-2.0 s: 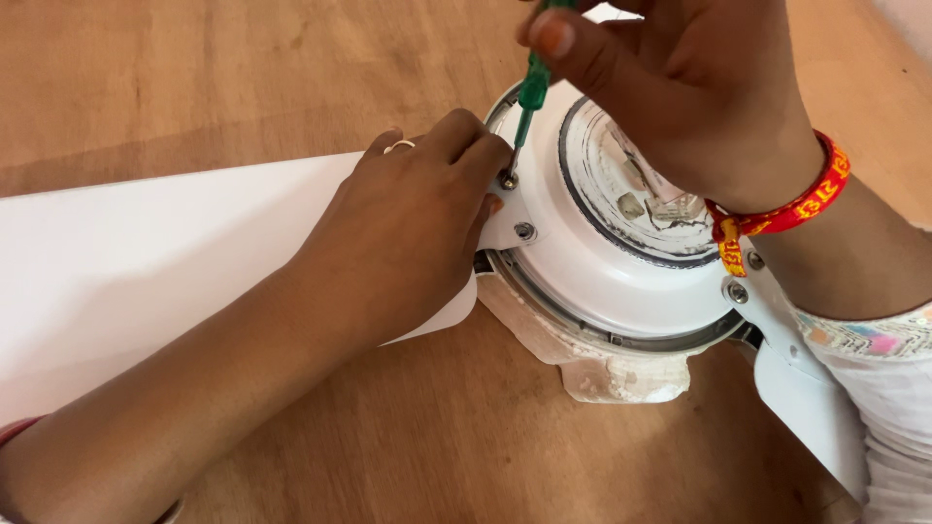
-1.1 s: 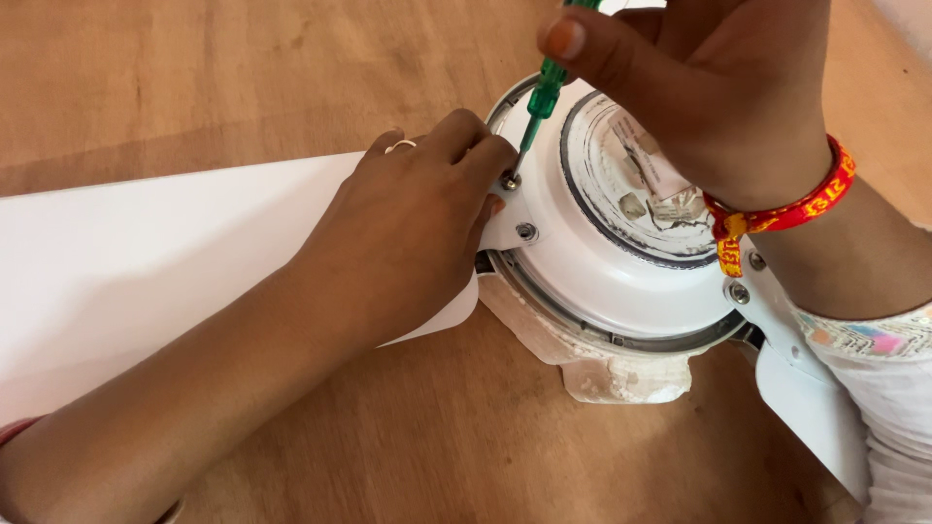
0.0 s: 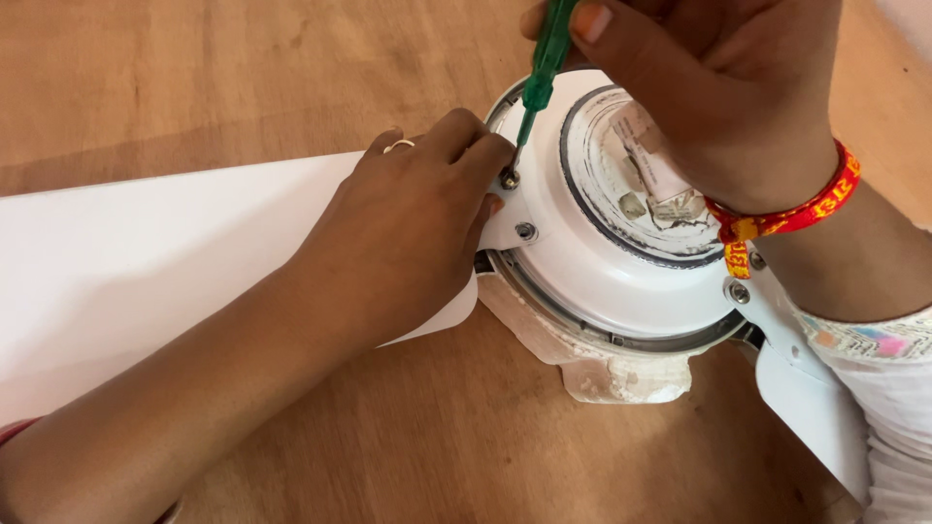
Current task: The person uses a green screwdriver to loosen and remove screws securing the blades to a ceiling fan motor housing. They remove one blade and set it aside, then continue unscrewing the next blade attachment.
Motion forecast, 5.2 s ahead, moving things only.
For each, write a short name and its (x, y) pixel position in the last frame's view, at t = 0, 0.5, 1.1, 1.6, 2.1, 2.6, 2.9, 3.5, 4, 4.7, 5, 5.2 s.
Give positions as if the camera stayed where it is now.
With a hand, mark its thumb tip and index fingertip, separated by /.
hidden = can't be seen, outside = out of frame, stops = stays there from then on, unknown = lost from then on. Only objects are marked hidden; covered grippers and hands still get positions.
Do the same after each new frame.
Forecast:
green screwdriver: (542, 76) (538, 73) (533, 78) (543, 70) (543, 71) (548, 66) (552, 66) (550, 67) (549, 70) (555, 75) (556, 81) (561, 69)
right hand: (591, 11)/outside (570, 31)/outside (566, 38)/(561, 7) (576, 18)/(567, 26) (560, 37)/(557, 36) (578, 36)/(569, 29) (586, 15)/(574, 2) (596, 12)/(588, 5) (596, 11)/(593, 4) (592, 10)/outside (602, 0)/(601, 12) (608, 2)/(602, 7)

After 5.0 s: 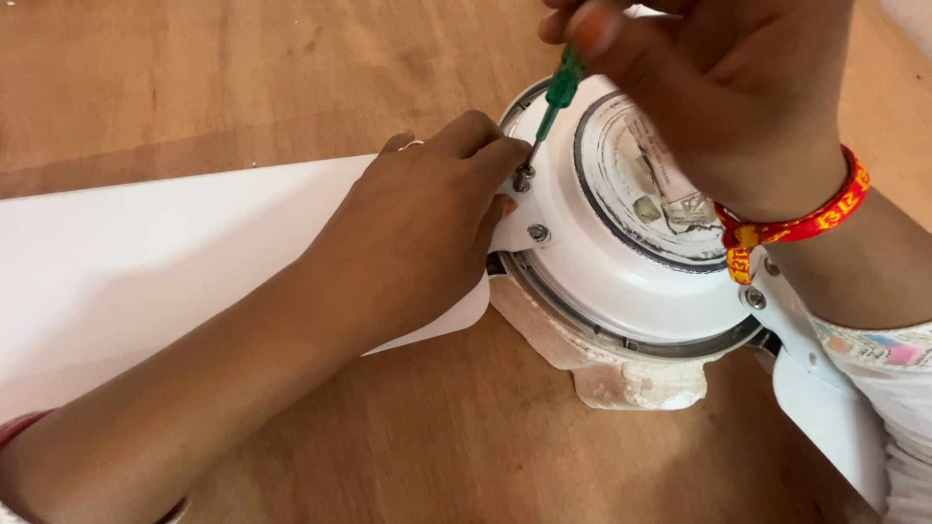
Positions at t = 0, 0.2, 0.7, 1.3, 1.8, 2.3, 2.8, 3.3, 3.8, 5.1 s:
green screwdriver: (565, 82) (570, 69) (598, 53) (578, 77) (583, 75) (583, 78) (579, 87) (577, 93) (570, 95) (553, 87)
white fan blade: (172, 274) (172, 274) (172, 274) (172, 274) (172, 274) (172, 274) (165, 268) (159, 285) (164, 168) (70, 118)
small silver screw: (526, 176) (524, 174) (522, 172) (410, 112) hidden hidden hidden hidden hidden (360, 209)
left hand: (503, 199)/(519, 152) (496, 199)/(519, 151) (497, 192)/(532, 153) (409, 125)/(405, 94) (353, 139)/(360, 139) (348, 136)/(358, 144) (438, 285)/(410, 210) (407, 290)/(449, 198) (362, 238)/(447, 172) (104, 179)/(110, 151)
right hand: (612, 1)/(611, 13) (618, 3)/(612, 8) (643, 0)/outside (622, 34)/(596, 30) (615, 43)/(589, 24) (610, 38)/(591, 29) (614, 34)/(588, 28) (606, 42)/(584, 36) (599, 46)/(576, 32) (588, 43)/(559, 35)

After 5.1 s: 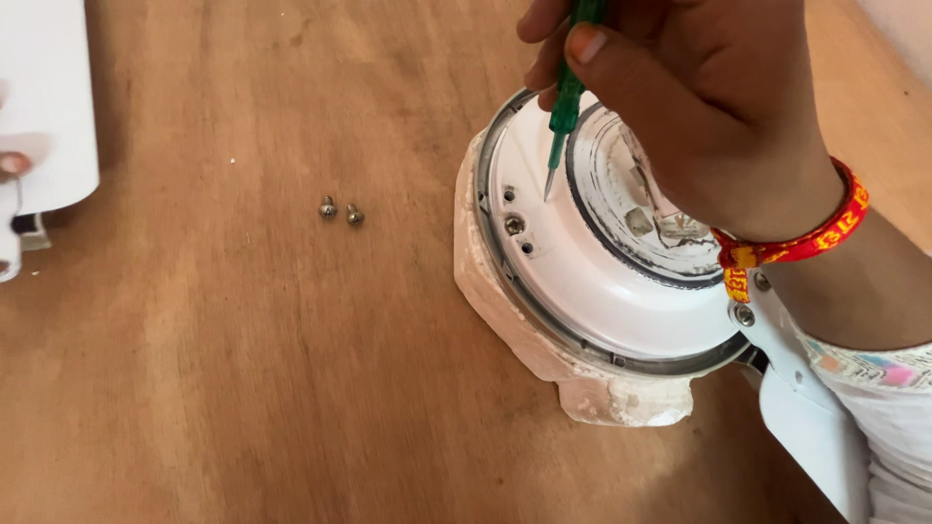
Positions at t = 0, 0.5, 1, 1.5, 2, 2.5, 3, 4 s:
green screwdriver: (569, 93) (569, 92) (573, 95) (567, 97) (839, 115) (861, 194) (829, 193) (820, 166)
white fan blade: (41, 102) (30, 70) (13, 24) hidden hidden hidden hidden hidden
small silver screw: (743, 314) (743, 314) (743, 314) (743, 314) (743, 314) (743, 314) (724, 240) (735, 226)
right hand: (609, 47)/(579, 38) (603, 48)/(576, 35) (607, 49)/(584, 34) (592, 52)/(566, 29) (857, 134)/(905, 84) (893, 190)/(921, 147) (852, 203)/(888, 135) (828, 182)/(836, 104)

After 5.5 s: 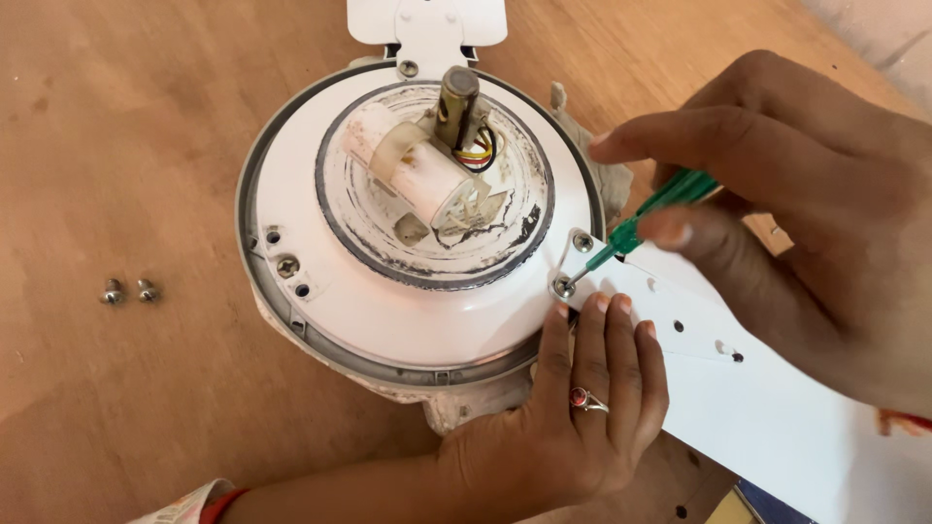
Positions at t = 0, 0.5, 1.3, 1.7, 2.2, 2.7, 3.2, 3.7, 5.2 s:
green screwdriver: (655, 213) (650, 208) (609, 184) (627, 200) (617, 225) (627, 217) (640, 209) (656, 193) (660, 232)
left hand: (619, 350)/(624, 312) (613, 346)/(619, 311) (613, 363)/(608, 322) (591, 417)/(630, 350) (565, 427)/(631, 363) (540, 451)/(629, 378) (549, 460)/(617, 375) (569, 426)/(619, 369) (566, 402)/(615, 355)
right hand: (663, 214)/(623, 132) (638, 228)/(679, 122) (631, 186)/(671, 78) (632, 212)/(702, 107) (639, 246)/(670, 164) (629, 226)/(675, 147) (653, 224)/(626, 148) (668, 189)/(682, 83) (657, 233)/(719, 141)

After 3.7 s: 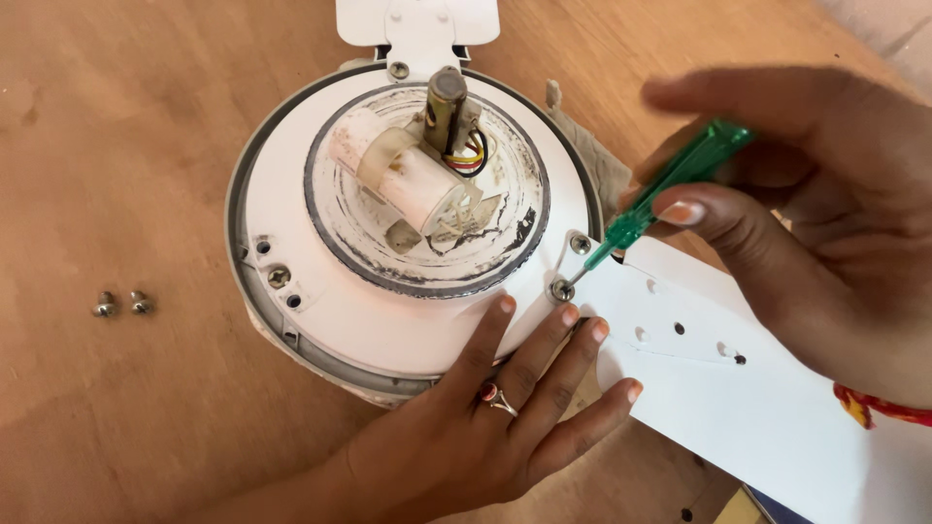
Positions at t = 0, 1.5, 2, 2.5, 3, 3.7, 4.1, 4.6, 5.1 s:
green screwdriver: (658, 198) (663, 238) (666, 197) (659, 226) (645, 241) (652, 251) (676, 225) (673, 222) (676, 256)
left hand: (574, 435)/(624, 377) (570, 410)/(619, 362) (557, 413)/(577, 345) (552, 391)/(555, 323) (568, 465)/(543, 325) (567, 410)/(545, 299) (552, 385)/(550, 295) (556, 399)/(541, 308) (555, 394)/(539, 309)
right hand: (670, 194)/(683, 83) (660, 239)/(722, 143) (672, 199)/(737, 81) (674, 243)/(702, 165) (720, 283)/(719, 215) (682, 251)/(697, 187) (716, 230)/(725, 169) (678, 207)/(712, 100) (688, 280)/(699, 198)

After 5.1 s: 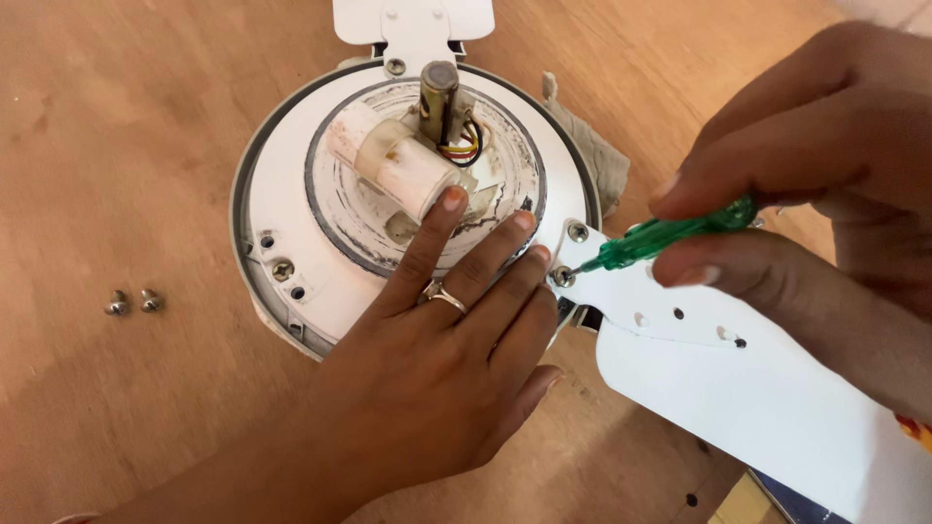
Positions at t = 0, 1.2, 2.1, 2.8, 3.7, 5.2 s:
green screwdriver: (663, 236) (643, 194) (658, 201) (659, 185) (649, 197) (653, 223)
small silver screw: (564, 275) (569, 264) (566, 267) (570, 267) (572, 267) (576, 293)
left hand: (553, 379)/(535, 296) (548, 277)/(541, 236) (549, 282)/(540, 242) (549, 282)/(546, 243) (554, 280)/(549, 247) (553, 285)/(555, 268)
right hand: (675, 258)/(683, 178) (660, 203)/(680, 93) (700, 208)/(712, 119) (686, 185)/(701, 100) (700, 157)/(688, 110) (695, 208)/(699, 148)

